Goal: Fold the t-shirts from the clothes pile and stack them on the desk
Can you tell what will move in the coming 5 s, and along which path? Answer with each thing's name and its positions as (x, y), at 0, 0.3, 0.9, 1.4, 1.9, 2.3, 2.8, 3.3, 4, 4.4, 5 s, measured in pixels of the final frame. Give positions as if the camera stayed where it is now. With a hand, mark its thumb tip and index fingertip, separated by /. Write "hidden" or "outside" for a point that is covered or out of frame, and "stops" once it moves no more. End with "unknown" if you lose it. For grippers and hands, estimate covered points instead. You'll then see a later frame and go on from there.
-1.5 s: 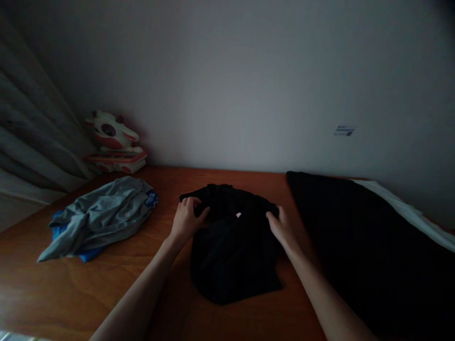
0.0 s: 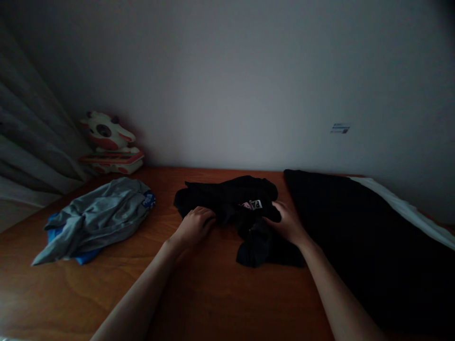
black t-shirt with chest logo: (242, 214) (239, 211) (239, 216) (234, 229) (213, 253) (216, 252) (221, 255) (220, 257) (223, 259) (225, 261) (225, 263)
left hand: (215, 219)/(217, 218) (170, 188)/(171, 191) (224, 233)/(218, 209) (205, 245)/(226, 246) (200, 203)/(200, 204) (211, 222)/(211, 199) (210, 215)/(202, 207) (187, 203)/(182, 211) (184, 203)/(181, 204) (187, 209)/(187, 204) (163, 243)/(159, 243)
right hand: (262, 215)/(267, 203) (276, 203)/(277, 202) (262, 209)/(261, 204) (267, 204)/(262, 204) (242, 221)/(240, 228) (250, 219)/(258, 227) (251, 220)/(253, 212) (276, 206)/(279, 215) (277, 206)/(275, 205) (265, 216)/(262, 212) (309, 228)/(303, 231)

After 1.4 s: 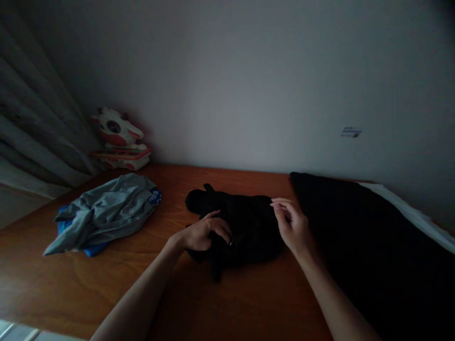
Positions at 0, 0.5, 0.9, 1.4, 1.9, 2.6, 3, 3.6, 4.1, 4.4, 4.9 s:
black t-shirt with chest logo: (240, 230) (219, 253) (221, 252) (226, 255) (225, 257) (228, 260) (230, 261) (231, 264) (228, 236) (227, 241) (231, 240)
left hand: (211, 244)/(232, 247) (207, 202)/(206, 203) (217, 221)/(217, 199) (215, 215)/(208, 207) (193, 201)/(188, 209) (190, 202)/(186, 203) (192, 208)/(192, 202) (170, 240)/(165, 240) unknown
right hand: (275, 206)/(269, 206) (249, 222)/(246, 230) (256, 220)/(264, 228) (257, 222)/(259, 214) (283, 208)/(286, 218) (285, 209)/(283, 208) (271, 218)/(268, 214) (319, 233)/(312, 235) (284, 183)/(285, 172) (284, 232)/(293, 217) (280, 206)/(285, 206)

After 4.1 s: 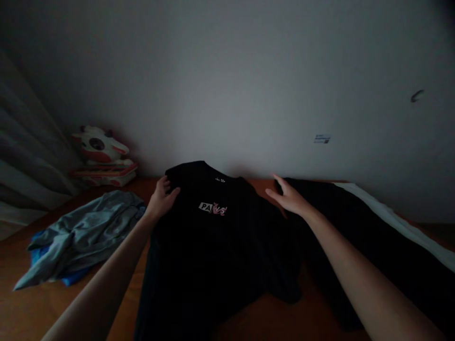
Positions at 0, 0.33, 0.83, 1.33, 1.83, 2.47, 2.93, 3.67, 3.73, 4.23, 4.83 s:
black t-shirt with chest logo: (217, 246) (217, 251) (221, 250) (224, 263) (229, 270) (228, 272) (231, 252) (228, 247) (228, 246) (228, 249) (225, 244)
right hand: (266, 190)/(266, 180) (269, 237)/(278, 222) (266, 211)/(271, 211) (296, 224)/(299, 227) (269, 219)/(268, 216) (286, 230)/(278, 227) (267, 185)/(266, 178) (267, 220)/(269, 211) (274, 220)/(277, 219) (305, 261)/(303, 264) (315, 250)/(304, 256)

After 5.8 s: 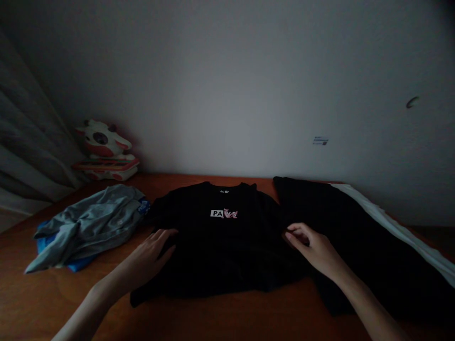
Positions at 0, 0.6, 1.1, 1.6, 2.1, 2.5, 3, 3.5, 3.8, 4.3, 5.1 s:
left hand: (175, 244)/(178, 234) (226, 235)/(224, 219) (229, 239)/(226, 222) (229, 241)/(226, 223) (186, 200)/(184, 195) (155, 210)/(153, 211) (146, 204)/(143, 205) (183, 223)/(180, 223) (187, 239)/(178, 243) (159, 213)/(143, 227) (156, 202)/(156, 194)
right hand: (286, 234)/(287, 232) (294, 195)/(299, 196) (282, 208)/(289, 205) (252, 216)/(254, 210) (237, 219)/(239, 210) unknown

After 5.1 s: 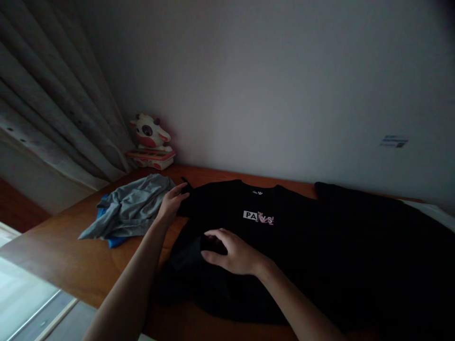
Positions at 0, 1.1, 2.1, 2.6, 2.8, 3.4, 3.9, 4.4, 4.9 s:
left hand: (191, 193)/(190, 185) (196, 224)/(201, 219) (225, 204)/(229, 200) (233, 199)/(227, 190) (231, 199)/(229, 191) (236, 197)/(231, 188) (238, 194)/(229, 185) (250, 191)/(245, 184) (250, 191)/(250, 185)
right hand: (203, 261)/(202, 243) (241, 203)/(244, 202) (246, 212)/(242, 208) (247, 212)/(247, 210) (246, 213)/(246, 211) (218, 241)/(216, 232) (215, 252)/(209, 237) (215, 252)/(213, 239) (218, 245)/(214, 236)

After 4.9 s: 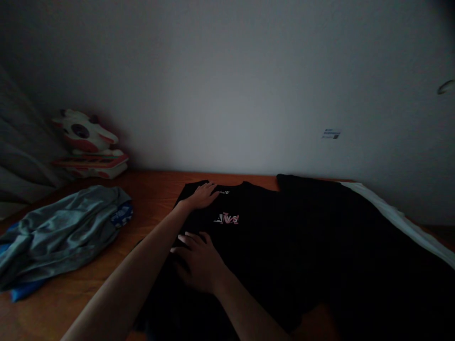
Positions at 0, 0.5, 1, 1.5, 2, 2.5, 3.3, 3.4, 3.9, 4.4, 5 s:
black t-shirt with chest logo: (226, 254) (226, 254) (222, 256) (221, 255) (220, 256) (215, 254) (212, 252) (212, 252) (211, 258) stops
left hand: (216, 193)/(216, 185) (177, 234)/(173, 215) (181, 252)/(169, 250) (133, 307)/(147, 282) (140, 296)/(156, 264) (147, 285)/(155, 247) (257, 258)/(263, 254) (258, 257)/(264, 254) (247, 228)/(244, 218) (242, 227)/(243, 215) (234, 222)/(235, 211)
right hand: (175, 262)/(173, 252) (196, 240)/(201, 225) (202, 236)/(209, 221) (254, 273)/(258, 259) (271, 289)/(269, 271) (269, 290)/(257, 262) unknown

